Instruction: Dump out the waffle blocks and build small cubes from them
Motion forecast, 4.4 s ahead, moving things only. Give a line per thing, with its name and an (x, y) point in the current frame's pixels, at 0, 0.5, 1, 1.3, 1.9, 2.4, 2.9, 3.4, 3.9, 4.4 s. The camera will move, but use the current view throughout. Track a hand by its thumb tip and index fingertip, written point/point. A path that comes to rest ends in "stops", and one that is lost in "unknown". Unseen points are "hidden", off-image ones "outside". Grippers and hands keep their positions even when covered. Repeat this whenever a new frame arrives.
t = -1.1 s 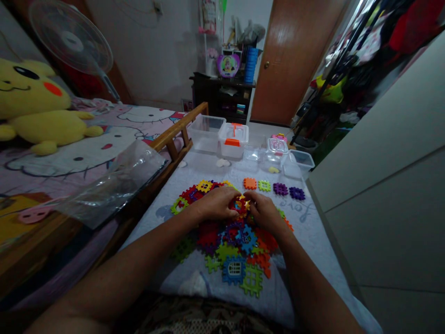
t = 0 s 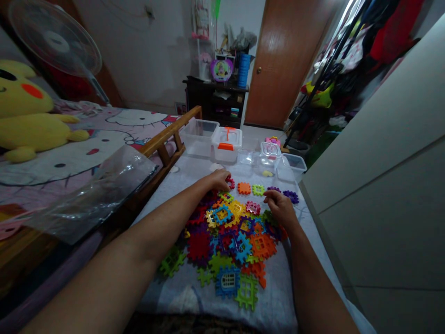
left hand: (227, 190)/(230, 182) (233, 191)/(235, 178) (243, 195)/(243, 184) (237, 192)/(240, 175) (227, 190)/(227, 184) (224, 189)/(227, 181) (223, 184)/(225, 176) (223, 189)/(226, 184) (224, 190)/(226, 182) (204, 188)/(210, 188)

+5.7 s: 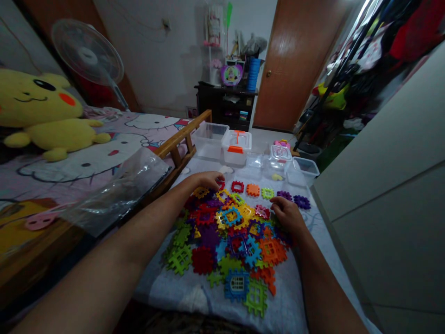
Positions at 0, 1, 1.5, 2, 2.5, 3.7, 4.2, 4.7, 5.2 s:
red waffle block: (220, 185) (240, 185) stops
solid dark purple waffle block: hidden hidden hidden hidden hidden hidden (215, 186) (243, 213) (241, 218)
left hand: (216, 188)/(223, 183) (237, 191)/(239, 184) (238, 192)/(239, 188) (237, 192)/(239, 188) (232, 185)/(237, 176) (204, 190)/(204, 188) (208, 187)/(209, 186) (234, 212)/(236, 216) (233, 215)/(237, 218)
right hand: (274, 206)/(269, 202) (276, 207)/(269, 203) (275, 206)/(269, 203) (275, 206)/(269, 203) (275, 206)/(269, 203) (274, 206)/(269, 203) (274, 206)/(268, 203) (248, 219)/(249, 198) (240, 224)/(239, 209)

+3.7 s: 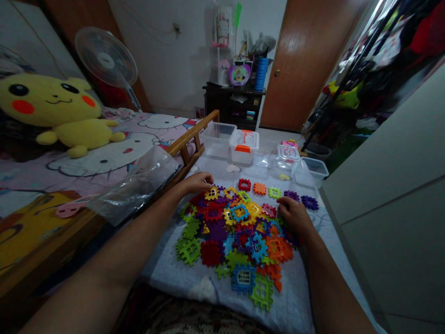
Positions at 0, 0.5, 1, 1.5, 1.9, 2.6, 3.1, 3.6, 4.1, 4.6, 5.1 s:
solid dark purple waffle block: hidden (223, 184) (250, 210) (248, 215) (259, 205) (260, 205) (261, 204) (254, 207) (251, 210) (282, 201) (300, 215)
purple window waffle block: hidden hidden hidden hidden (204, 192) (203, 193) (236, 198) (241, 203) (240, 202) (221, 198) (221, 198)
left hand: (212, 187)/(211, 186) (216, 185)/(217, 183) (242, 208)/(243, 212) (241, 212)/(244, 215) (201, 199)/(210, 193) (203, 196)/(207, 196) (233, 195)/(233, 189) (242, 201)/(245, 200) (245, 203)/(248, 201) (218, 188)/(217, 187) (211, 191)/(208, 189)
right hand: (281, 205)/(275, 202) (280, 205)/(275, 203) (255, 216)/(255, 196) (247, 221)/(246, 207) (259, 215)/(256, 197) (260, 214)/(257, 198) (259, 214)/(257, 196) (254, 218)/(253, 200) (253, 220)/(250, 202) (282, 211)/(279, 194) (302, 223)/(298, 208)

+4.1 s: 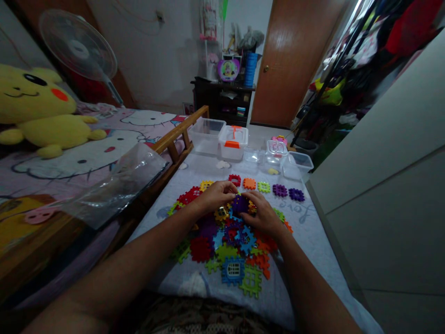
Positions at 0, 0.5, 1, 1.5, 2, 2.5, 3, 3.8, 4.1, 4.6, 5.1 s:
solid dark purple waffle block: (240, 204) (270, 194) (288, 206) (287, 206) (303, 191) (297, 193) stops
purple window waffle block: (230, 198) (211, 195) stops
red window waffle block: (258, 203) (258, 203) (258, 203) (258, 203) (258, 203) (258, 203) (258, 203) (258, 202) (262, 202) (267, 200) hidden
left hand: (234, 198)/(237, 196) (207, 184)/(206, 183) (200, 188)/(198, 186) (198, 187)/(195, 185) stops
right hand: (243, 214)/(239, 196) (270, 204)/(267, 188) (290, 214)/(286, 200) (285, 214)/(283, 201) (302, 199)/(300, 187) (298, 202)/(294, 188) (299, 201)/(293, 189) (259, 208)/(258, 200) (259, 208)/(258, 195) (264, 205)/(264, 194) (246, 209)/(246, 197)

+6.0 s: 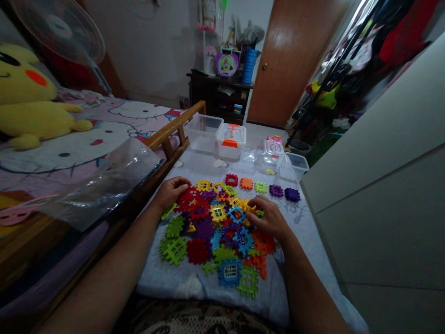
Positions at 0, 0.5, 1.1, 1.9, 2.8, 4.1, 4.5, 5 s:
yellow waffle block: (246, 206) (248, 206) (256, 205) (249, 208) (246, 204) (245, 202) (245, 201) (216, 171)
left hand: (190, 186)/(190, 185) (191, 186)/(190, 186) (191, 186)/(190, 186) (191, 185)/(191, 184) (240, 212)/(249, 197) (240, 210)/(250, 194) (236, 205)/(244, 193) (213, 178)/(215, 169)
right hand: (250, 211)/(249, 207) (248, 212)/(249, 202) (258, 213)/(255, 197) (250, 217)/(248, 202) (244, 212)/(252, 188) (243, 211)/(245, 191) (246, 209)/(249, 190) (259, 199)/(260, 189)

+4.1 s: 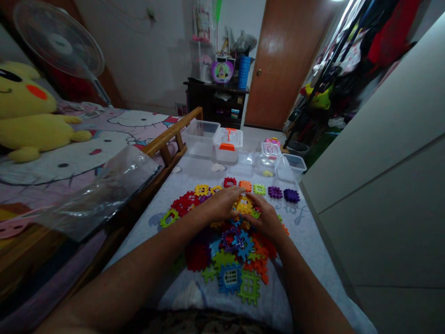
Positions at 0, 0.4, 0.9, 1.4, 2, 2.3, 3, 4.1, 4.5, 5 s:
yellow waffle block: (243, 204) (243, 203) (213, 175) (215, 178) stops
left hand: (239, 213)/(248, 196) (235, 208)/(242, 195) (211, 183)/(213, 173) (209, 186)/(216, 175) (208, 186)/(215, 178) (211, 184)/(214, 180) (214, 191)/(217, 189) (201, 189)/(207, 187) (194, 198)/(203, 187) (195, 189)/(197, 188)
right hand: (242, 213)/(242, 194) (245, 212)/(247, 192) (258, 201)/(258, 191) (259, 201)/(259, 191) (259, 201)/(259, 193) (259, 201)/(259, 193) (237, 210)/(234, 196) (239, 217)/(236, 210) stops

